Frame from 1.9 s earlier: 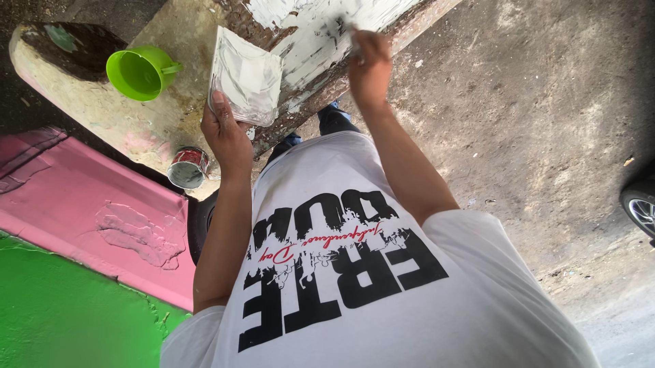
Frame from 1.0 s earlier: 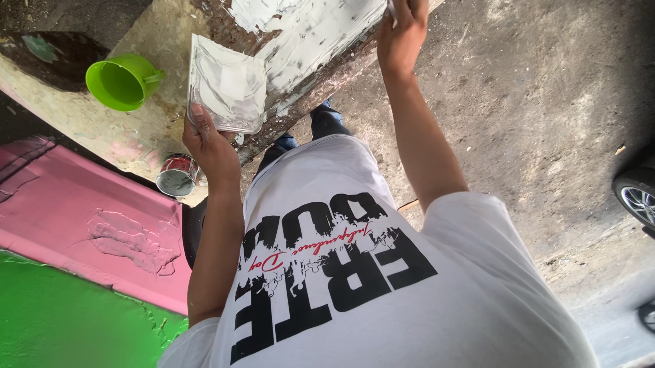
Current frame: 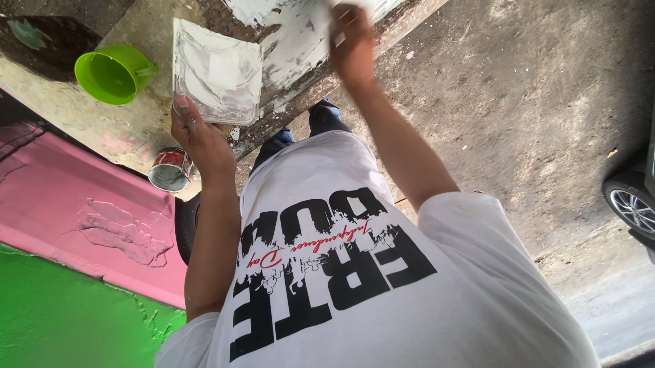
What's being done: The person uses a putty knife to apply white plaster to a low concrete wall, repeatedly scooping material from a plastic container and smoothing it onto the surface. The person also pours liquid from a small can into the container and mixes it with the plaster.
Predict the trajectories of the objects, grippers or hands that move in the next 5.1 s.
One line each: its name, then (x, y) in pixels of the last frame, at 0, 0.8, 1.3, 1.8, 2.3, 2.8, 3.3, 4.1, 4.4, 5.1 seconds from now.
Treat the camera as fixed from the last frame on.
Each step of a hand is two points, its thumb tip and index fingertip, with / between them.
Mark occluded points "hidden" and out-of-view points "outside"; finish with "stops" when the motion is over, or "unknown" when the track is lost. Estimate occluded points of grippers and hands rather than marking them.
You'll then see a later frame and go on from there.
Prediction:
square plastic plaster tray: (217, 75) (209, 66) (232, 67) (235, 84) (248, 88) (255, 98) (246, 103) (217, 89) (222, 93) (245, 127)
small clear plastic putty spreader: (338, 12) (281, 4) (286, 44) (266, 84) (281, 8) (304, 1) (320, 44) (330, 55) (317, 68) (305, 24)
left hand: (178, 101)/(195, 84) (170, 103)/(185, 86) (206, 95)/(225, 84) (249, 114)/(224, 82) (246, 118)/(225, 93) (245, 121)/(249, 112) (229, 128)/(245, 132) (176, 115)/(181, 102) (178, 118)/(182, 108) (204, 141)/(226, 154)
right hand: (333, 30)/(328, 24) (288, 34)/(275, 21) (299, 47)/(290, 36) (265, 80)/(262, 79) (302, 10)/(295, 12) (312, 17)/outside (331, 43)/(325, 46) (334, 56)/(333, 56) (322, 67)/(319, 67) (310, 29)/(307, 23)

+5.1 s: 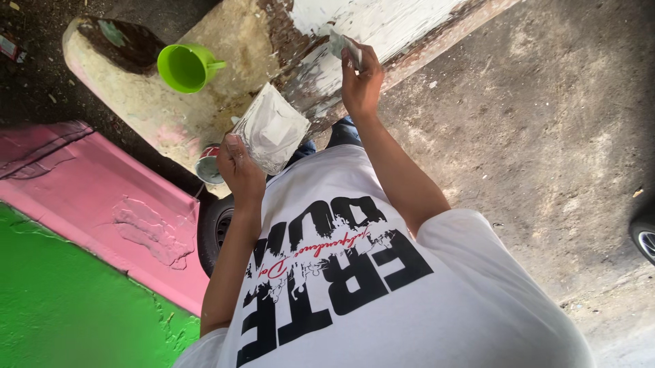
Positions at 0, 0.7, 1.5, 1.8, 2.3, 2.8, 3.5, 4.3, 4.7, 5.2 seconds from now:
square plastic plaster tray: (270, 129) (273, 124) (275, 121) (274, 119) (278, 115) (277, 116) (272, 116) (265, 116) stops
small clear plastic putty spreader: (344, 47) (339, 25) (335, 36) (328, 53) (335, 46) (321, 48) (303, 14) (328, 22) (333, 56) (362, 76)
left hand: (229, 133)/(246, 150) (234, 130)/(247, 150) (234, 127)/(246, 147) (234, 127)/(249, 144) (236, 121)/(252, 138) (235, 120)/(252, 136) (231, 122)/(248, 139) (227, 123)/(244, 140) (223, 118)/(240, 136) (225, 118)/(245, 131)
right hand: (348, 53)/(346, 47) (352, 38)/(333, 35) (354, 49)/(331, 42) (342, 57)/(324, 52) (352, 52)/(330, 49) (337, 59)/(316, 57) (317, 25)/(299, 26) (340, 23)/(317, 25) (347, 64)/(330, 62) (366, 79)/(352, 74)

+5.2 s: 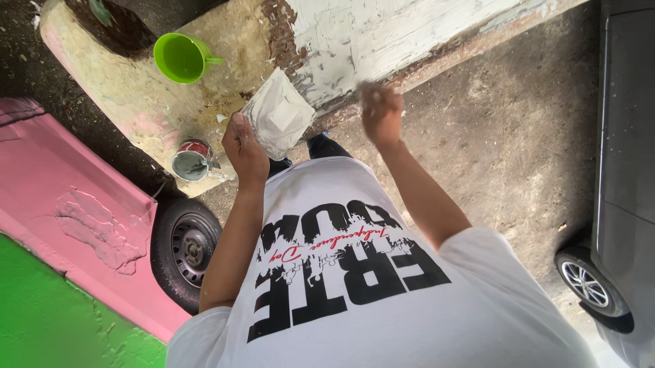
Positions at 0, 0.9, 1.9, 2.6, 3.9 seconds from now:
square plastic plaster tray: (277, 113) (297, 116) (262, 114) (267, 114) (264, 102)
small clear plastic putty spreader: (366, 90) (334, 88) (294, 117) (286, 112) (298, 120)
left hand: (235, 114)/(252, 129) (263, 92)/(267, 110) (234, 82)/(232, 109) (234, 78)/(236, 108) (219, 58)/(227, 92)
right hand: (370, 93)/(357, 86) (336, 87)/(329, 88) (318, 117)/(295, 116) (317, 108)/(288, 107) (323, 110)/(299, 112)

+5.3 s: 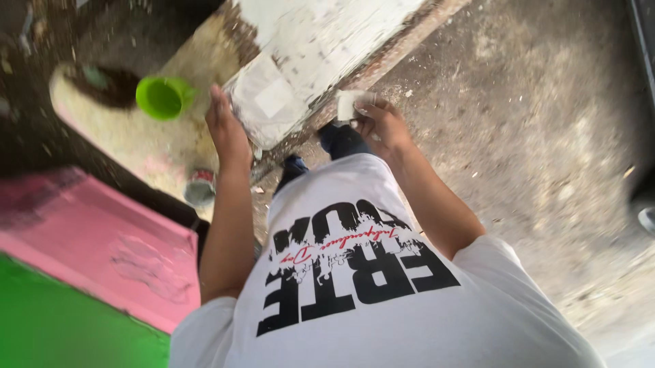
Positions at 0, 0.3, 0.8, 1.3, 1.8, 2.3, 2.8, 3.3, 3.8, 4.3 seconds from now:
square plastic plaster tray: (264, 101) (317, 89) outside (440, 20) (440, 20) (405, 16) (408, 13) outside stops
small clear plastic putty spreader: (354, 104) (389, 90) (509, 3) (497, 20) (500, 7) outside outside outside outside outside
left hand: (217, 90)/(221, 80) (269, 70)/(272, 62) outside outside outside (360, 1)/outside outside outside outside outside
right hand: (360, 101)/(357, 97) (397, 90)/(395, 86) (508, 17)/(508, 8) (502, 28)/(499, 22) (510, 12)/(506, 7) outside outside outside (493, 12)/outside (497, 2)/outside

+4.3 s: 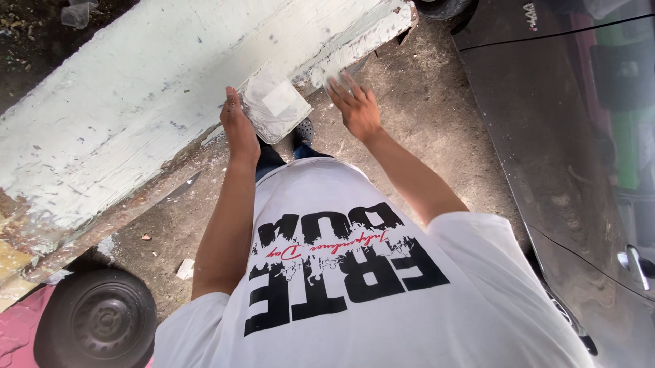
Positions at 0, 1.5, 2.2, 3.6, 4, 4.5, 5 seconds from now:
square plastic plaster tray: (274, 103) (289, 83) (322, 76) (316, 72) (320, 84) (325, 103) (323, 85)
small clear plastic putty spreader: (332, 75) (357, 103) (344, 122) (356, 119) (349, 125) (376, 110) (369, 119)
left hand: (228, 90)/(241, 88) (250, 74)/(271, 73) (279, 77)/(298, 70) (273, 80)/(285, 64) (276, 93)/(291, 70) (283, 104)/(301, 87) (275, 84)/(294, 73)
right hand: (351, 103)/(327, 86) (359, 112)/(363, 98) (351, 127)/(345, 121) (362, 124)/(359, 118) (354, 125)/(354, 121) (384, 110)/(380, 108) (375, 123)/(379, 112)

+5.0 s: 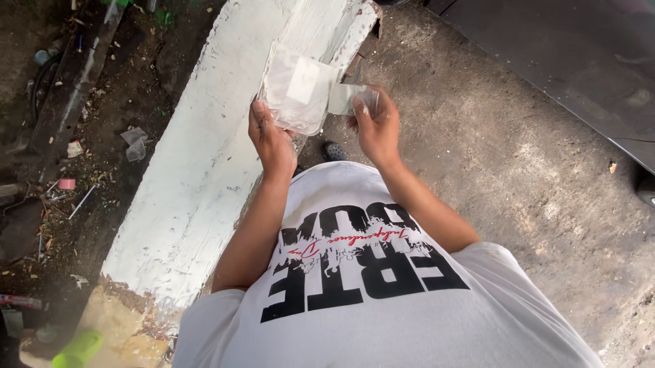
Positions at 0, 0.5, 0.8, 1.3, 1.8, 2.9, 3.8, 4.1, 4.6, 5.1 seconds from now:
square plastic plaster tray: (297, 89) (313, 101) (321, 111) (310, 104) (314, 88) (332, 117) (351, 113) (356, 115) (355, 110) (346, 112)
small clear plastic putty spreader: (351, 99) (359, 87) (352, 88) (322, 107) (326, 101) (367, 98) (368, 114) (390, 98) (355, 122) (367, 100)
left hand: (257, 105)/(271, 91) (282, 114)/(293, 97) (294, 116)/(306, 104) (288, 113)/(301, 118) (294, 119)/(306, 110) (330, 145)/(329, 129) (328, 130)/(344, 134) (330, 132)/(345, 129) (320, 128)/(343, 130) (328, 135)/(341, 133)
right hand: (357, 99)/(358, 89) (364, 85)/(364, 79) (355, 85)/(355, 78) (332, 104)/(329, 95) (332, 97)/(328, 96) (385, 91)/(378, 90) (375, 112)/(372, 115) (388, 103)/(385, 101) (364, 114)/(363, 115) (372, 103)/(368, 102)

